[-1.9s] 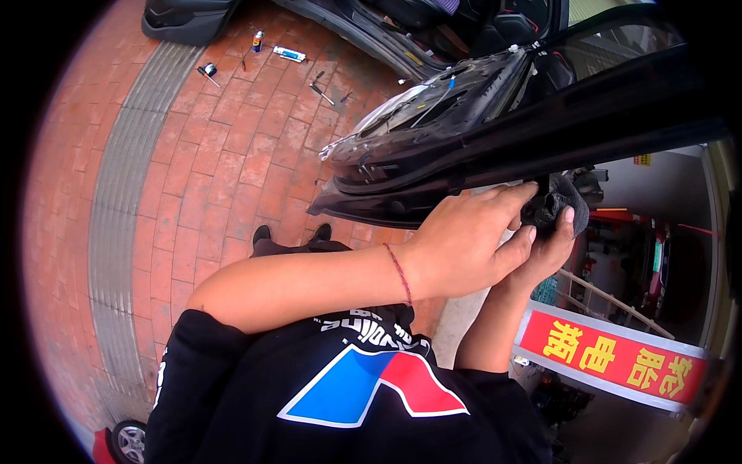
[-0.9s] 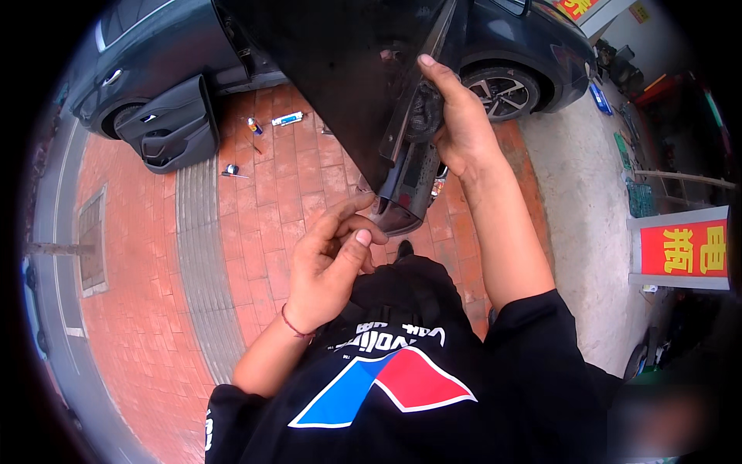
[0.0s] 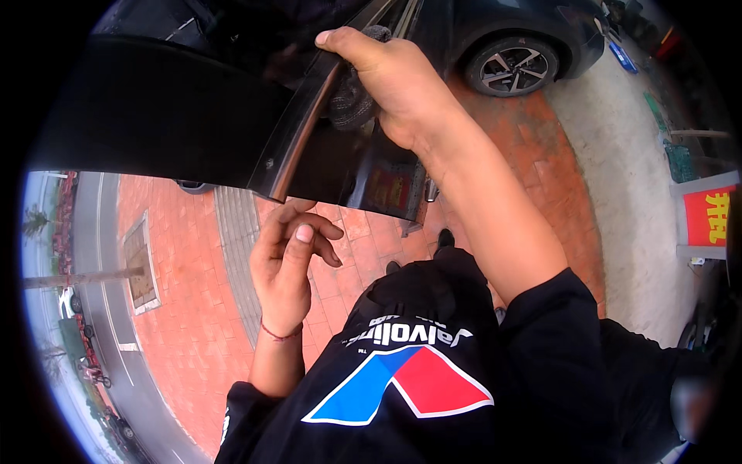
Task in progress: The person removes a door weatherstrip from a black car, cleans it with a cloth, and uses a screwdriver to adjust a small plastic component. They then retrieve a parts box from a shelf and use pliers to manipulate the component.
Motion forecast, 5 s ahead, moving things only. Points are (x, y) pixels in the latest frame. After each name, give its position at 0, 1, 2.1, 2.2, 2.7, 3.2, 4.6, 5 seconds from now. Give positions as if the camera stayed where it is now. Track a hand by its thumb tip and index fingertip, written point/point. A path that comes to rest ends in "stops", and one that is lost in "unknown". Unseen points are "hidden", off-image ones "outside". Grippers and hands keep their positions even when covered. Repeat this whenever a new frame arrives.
long black door weatherstrip with chrome trim: (328, 75) (338, 119) (477, 273) (493, 318) (507, 334) (531, 322) (542, 261) (435, 312)
grey knit work glove used as a cloth: (351, 102) (365, 208) (409, 265) (460, 286) (532, 283) (538, 297) (585, 196) (579, 188)
left hand: (304, 225)/(312, 199) (336, 354)/(324, 327) (359, 358)/(347, 329) (367, 369)/(372, 339) (385, 368)/(397, 382) (408, 366)/(426, 354) (427, 356)/(411, 346) (437, 334)/(418, 322)
right hand: (327, 41)/(327, 70) (342, 238)/(352, 213) (511, 326)/(461, 254) (544, 319)/(505, 260) (585, 278)/(559, 261) (575, 287)/(555, 281) (633, 196)/(605, 188) (597, 151)/(556, 153)

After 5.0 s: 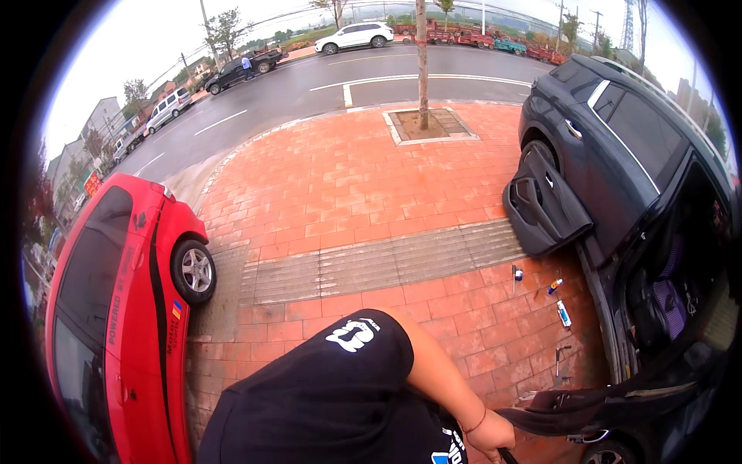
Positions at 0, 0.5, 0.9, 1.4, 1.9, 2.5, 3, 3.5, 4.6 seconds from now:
long black door weatherstrip with chrome trim: (508, 457) outside outside outside outside outside outside outside outside
left hand: (497, 463)/(497, 447) (481, 430)/(479, 419) (483, 413)/(480, 403) (479, 419)/(498, 404) (488, 453)/(528, 423) (496, 459)/(539, 422) (492, 463)/(538, 425) outside/(507, 449) (577, 397)/(602, 408)

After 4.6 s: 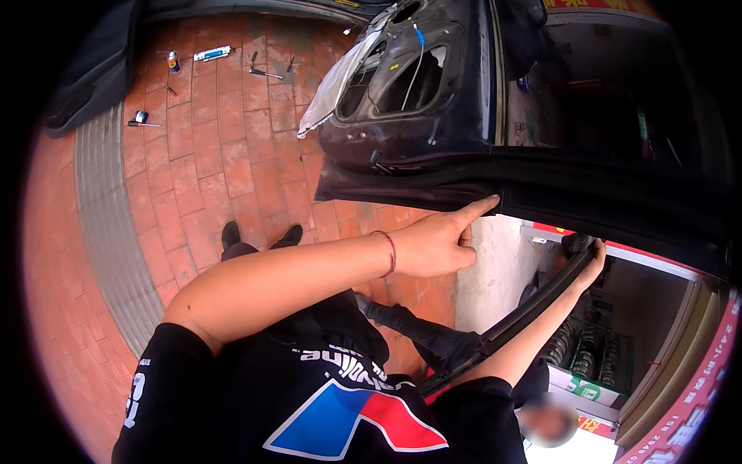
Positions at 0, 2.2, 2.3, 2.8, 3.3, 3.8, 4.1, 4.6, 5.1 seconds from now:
long black door weatherstrip with chrome trim: (536, 305) (526, 181) (524, 182) stops
grey knit work glove used as a cloth: (576, 245) (577, 150) (578, 151) (583, 157) (581, 152) (579, 151) (580, 155) (579, 155) (572, 153)
left hand: (469, 256)/(489, 201) (467, 199)/(451, 194) (468, 198)/(451, 192) (475, 200)/(460, 190) (473, 200)/(455, 190) (473, 199)/(454, 188) (473, 198)/(454, 190) (469, 199)/(454, 186) (470, 203)/(460, 184)
right hand: (599, 238)/(593, 229) (597, 161)/(591, 150) (599, 166)/(595, 153) (596, 172)/(599, 161) (592, 167)/(594, 158) stops

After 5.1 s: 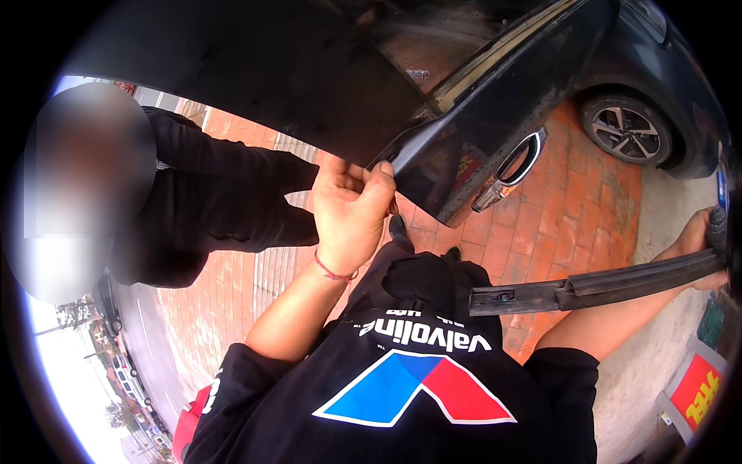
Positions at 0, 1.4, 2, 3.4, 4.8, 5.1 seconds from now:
long black door weatherstrip with chrome trim: (643, 280) (628, 341) (447, 301) (356, 24) (431, 30) (434, 25)
grey knit work glove used as a cloth: (719, 230) (699, 309) hidden (396, 136) (421, 77) (439, 84)
left hand: (389, 167)/(378, 142) (515, 355)/(508, 352) (389, 318)/(391, 297) outside outside (460, 73)/(458, 73)

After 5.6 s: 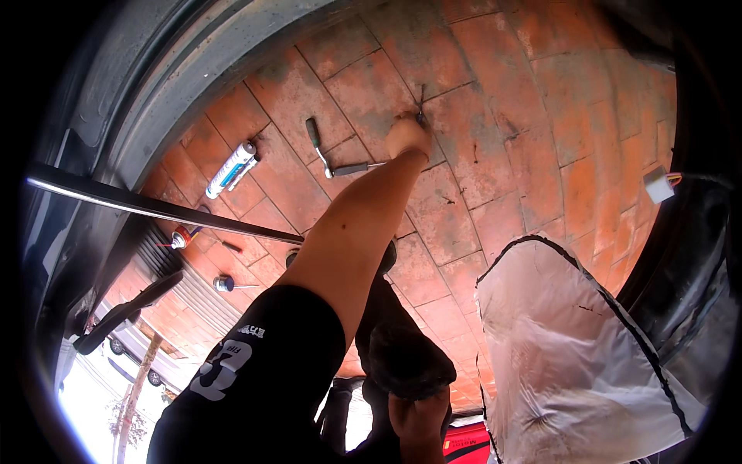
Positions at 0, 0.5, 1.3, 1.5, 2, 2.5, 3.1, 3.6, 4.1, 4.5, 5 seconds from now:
grey knit work glove used as a cloth: (408, 362) outside hidden hidden hidden hidden hidden hidden hidden hidden hidden
blue-handled screwdriver: (421, 109) outside hidden hidden hidden hidden hidden hidden hidden hidden hidden
left hand: (425, 119)/(411, 118) outside unknown
right hand: (415, 368)/(415, 341) outside unknown

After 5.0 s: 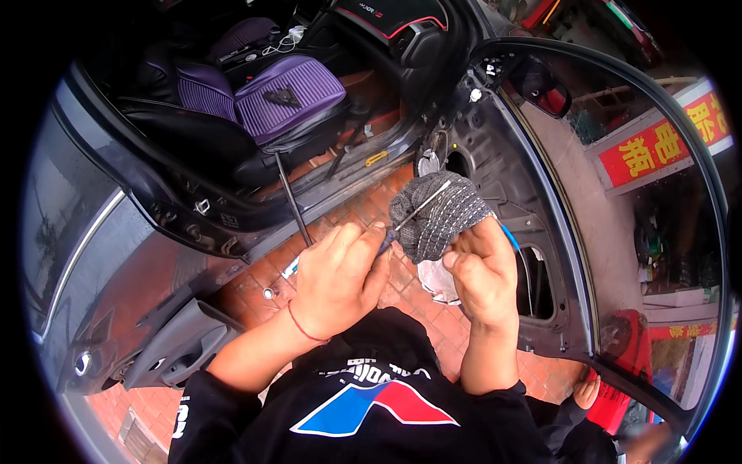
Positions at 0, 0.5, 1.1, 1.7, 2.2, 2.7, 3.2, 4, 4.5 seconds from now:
grey knit work glove used as a cloth: (438, 215) (542, 188) (523, 195) (424, 212) (412, 208) (417, 195) (431, 210) (388, 232) (313, 260)
blue-handled screwdriver: (397, 229) (421, 279) (431, 263) (393, 228) (351, 184) (377, 198) (414, 237) (367, 239) (291, 269)
left hand: (384, 262)/(384, 230) (399, 299)/(413, 294) (425, 285)/(421, 265) (406, 236)/(395, 212) (365, 195)/(352, 186) (390, 195)/(374, 188) (401, 239)/(396, 222) (372, 244)/(360, 231) (301, 272)/(292, 270)
right hand: (444, 242)/(444, 198) (563, 186)/(551, 169) (522, 200)/(535, 180) (427, 224)/(424, 203) (444, 234)/(444, 245) (416, 240)/(417, 205) (429, 237)/(443, 211) (403, 245)/(392, 243) (381, 236)/(353, 247)

